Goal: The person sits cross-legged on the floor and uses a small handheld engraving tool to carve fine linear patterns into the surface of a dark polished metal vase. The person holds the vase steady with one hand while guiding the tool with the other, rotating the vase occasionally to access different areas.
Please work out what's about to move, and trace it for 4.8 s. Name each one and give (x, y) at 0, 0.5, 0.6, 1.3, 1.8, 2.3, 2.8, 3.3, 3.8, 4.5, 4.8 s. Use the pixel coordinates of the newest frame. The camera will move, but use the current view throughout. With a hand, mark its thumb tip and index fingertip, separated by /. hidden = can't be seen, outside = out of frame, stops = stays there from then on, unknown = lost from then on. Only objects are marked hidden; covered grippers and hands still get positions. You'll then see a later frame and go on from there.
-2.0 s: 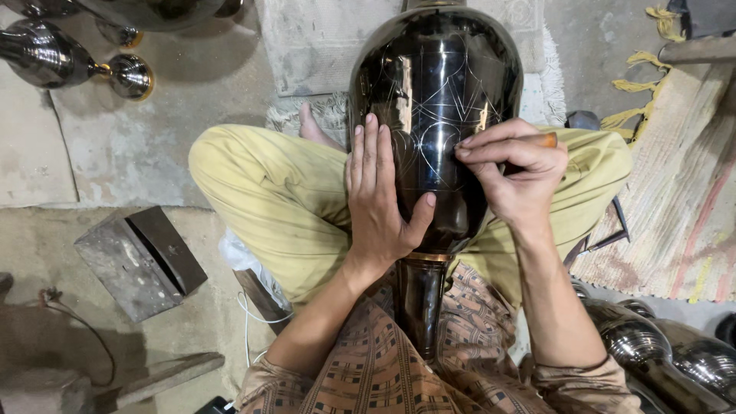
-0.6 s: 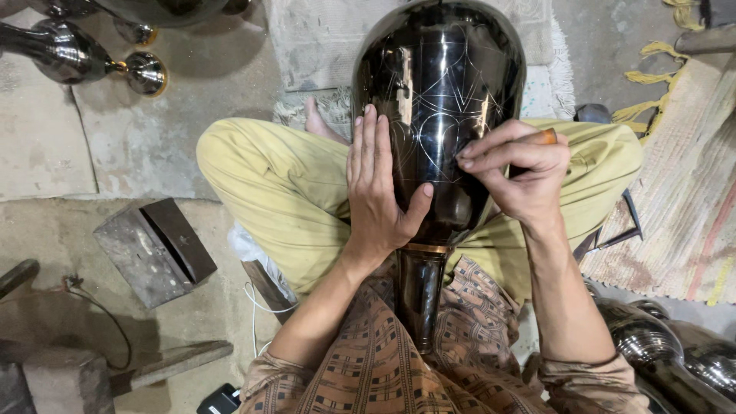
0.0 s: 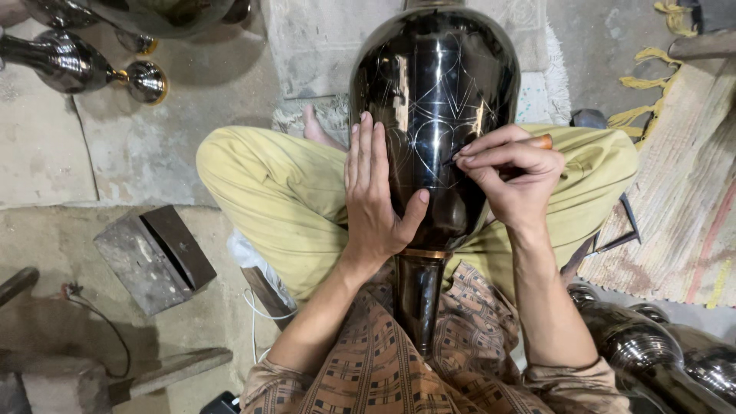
large dark engraved metal vase: (431, 136) (434, 131) (434, 136) (440, 128) (442, 133) (465, 95) (472, 109) (467, 116) (452, 104) (450, 100) (450, 97)
orange-handled engraving tool: (517, 148) (532, 206) (519, 227) (551, 171) (546, 226) (585, 112) (642, 113) (614, 180) (549, 114) (549, 123) (546, 121)
left hand: (425, 187)/(373, 123) (399, 73)/(373, 15) (400, 58)/(378, 5) (402, 59)/(369, 10) (390, 50)/(369, 33) (402, 88)/(355, 39) (402, 106)/(365, 52) (414, 86)/(374, 25) (406, 83)/(388, 28) (409, 78)/(390, 25) (407, 77)/(390, 24)
right hand: (464, 156)/(468, 159) (490, 205)/(503, 168) (475, 224)/(504, 178) (496, 185)/(524, 132) (471, 272)/(530, 197) (538, 116)/(553, 88) (591, 132)/(606, 133) (554, 174)/(572, 150) (498, 110)/(536, 70) (495, 104)/(503, 100) (493, 103)/(499, 98)

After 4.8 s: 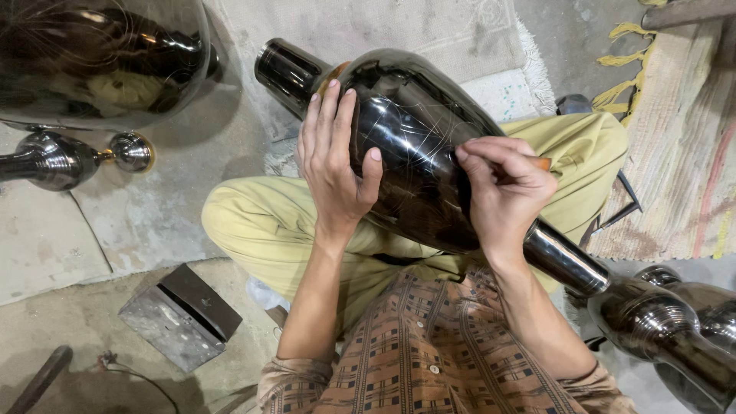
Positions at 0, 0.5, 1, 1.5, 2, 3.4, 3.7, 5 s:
large dark engraved metal vase: (419, 153) (417, 153) (416, 156) (414, 158) (413, 162) (404, 172) (400, 170) hidden
orange-handled engraving tool: (517, 162) (516, 162) (512, 162) (512, 166) (511, 168) (495, 166) (489, 167) (463, 147)
left hand: (373, 144)/(349, 92) (372, 144)/(349, 90) (374, 144)/(353, 90) (374, 145)/(353, 91) (375, 145)/(356, 90) (377, 139)/(368, 79) (375, 137)/(370, 75) unknown
right hand: (463, 149)/(467, 145) (459, 151)/(464, 148) (459, 155)/(460, 152) (459, 162)/(461, 158) (456, 168)/(458, 166) (442, 175)/(445, 175) (434, 177)/(439, 177) (420, 179)/(424, 181)

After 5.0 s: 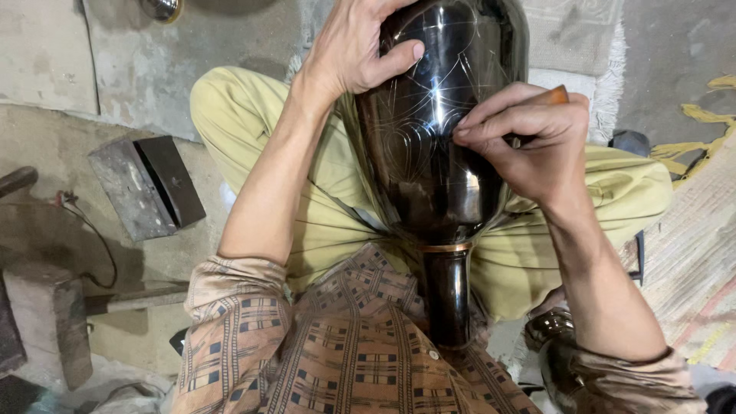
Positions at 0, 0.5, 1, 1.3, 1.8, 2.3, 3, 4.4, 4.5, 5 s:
orange-handled engraving tool: (523, 109) (527, 99) (532, 93) (536, 95) (539, 100) (536, 107) (537, 113) (558, 122) (597, 133) (545, 124)
right hand: (459, 130)/(463, 132) (477, 130)/(474, 133) (480, 127)/(477, 132) (494, 131)/(485, 133) (498, 133)/(488, 137) (496, 139)/(488, 144) (499, 147)/(495, 153) (516, 149)/(527, 155) (559, 146)/(578, 144) (483, 139)/(490, 130)

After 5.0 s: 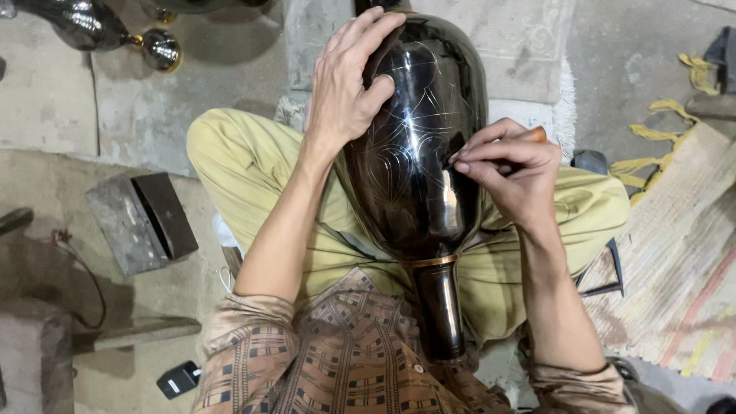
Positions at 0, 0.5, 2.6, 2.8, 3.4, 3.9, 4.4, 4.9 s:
large dark engraved metal vase: (414, 140) (428, 140) hidden (436, 138) (444, 142) (436, 139) (442, 136) (443, 133)
orange-handled engraving tool: (509, 145) (523, 130) (534, 147) (538, 154) (533, 187) (543, 111) (528, 213) (467, 288)
left hand: (387, 85)/(392, 18) (393, 83)/(388, 44) unknown
right hand: (459, 162)/(463, 154) (469, 151)/(474, 150) (488, 173)/(494, 175) (490, 163)/(501, 167) (490, 185)/(502, 185) (484, 141)/(491, 133) (485, 207)/(495, 194) (411, 325)/(434, 292)

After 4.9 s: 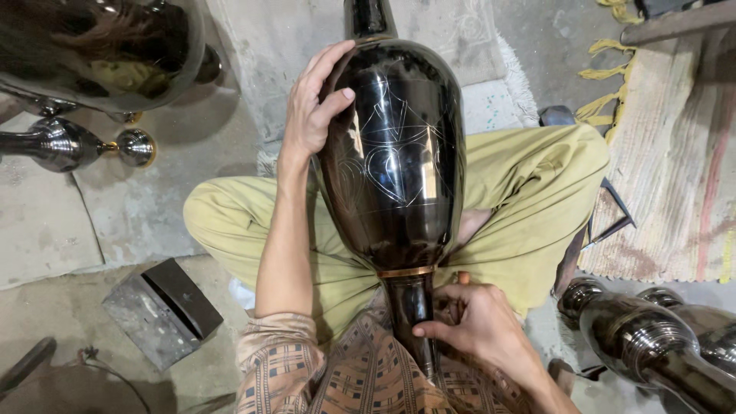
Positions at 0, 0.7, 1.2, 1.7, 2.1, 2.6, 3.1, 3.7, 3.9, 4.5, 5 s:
orange-handled engraving tool: (462, 287) (508, 248) (488, 151) (452, 114) (451, 115) (460, 116) (471, 128) (482, 145) (482, 148) (486, 169) (487, 180)
right hand: (420, 337)/(435, 301) (465, 274)/(464, 249) (449, 168)/(450, 145) (414, 147)/(412, 134) (416, 148)/(415, 146) (421, 147)/(421, 148) (424, 150)/(430, 152) (430, 158)/(439, 160) (431, 160)/(441, 162) (434, 169)/(444, 171) (435, 175)/(444, 179)

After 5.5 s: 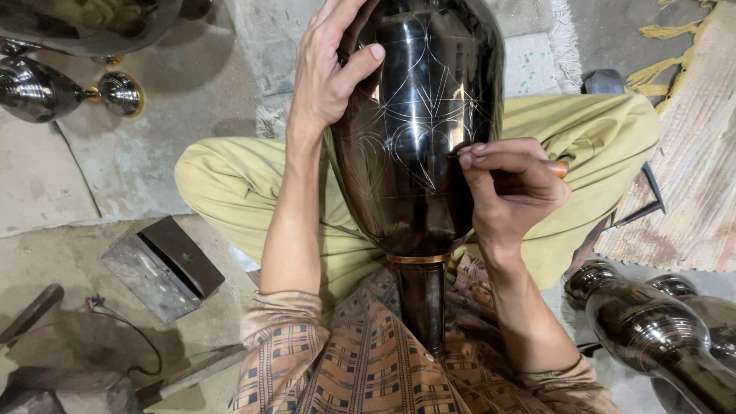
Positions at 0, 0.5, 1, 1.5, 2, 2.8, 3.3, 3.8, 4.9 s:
orange-handled engraving tool: (527, 164) (525, 172) (524, 178) (520, 186) (517, 193) (502, 143) (501, 146) (500, 149) (496, 151)
right hand: (466, 152)/(477, 160) (465, 160)/(475, 167) (462, 164)/(471, 174) (457, 172)/(467, 183) (453, 181)/(463, 192) (444, 138)/(453, 128) (441, 133)/(451, 128) (436, 136)/(442, 135) (431, 147)/(437, 147)

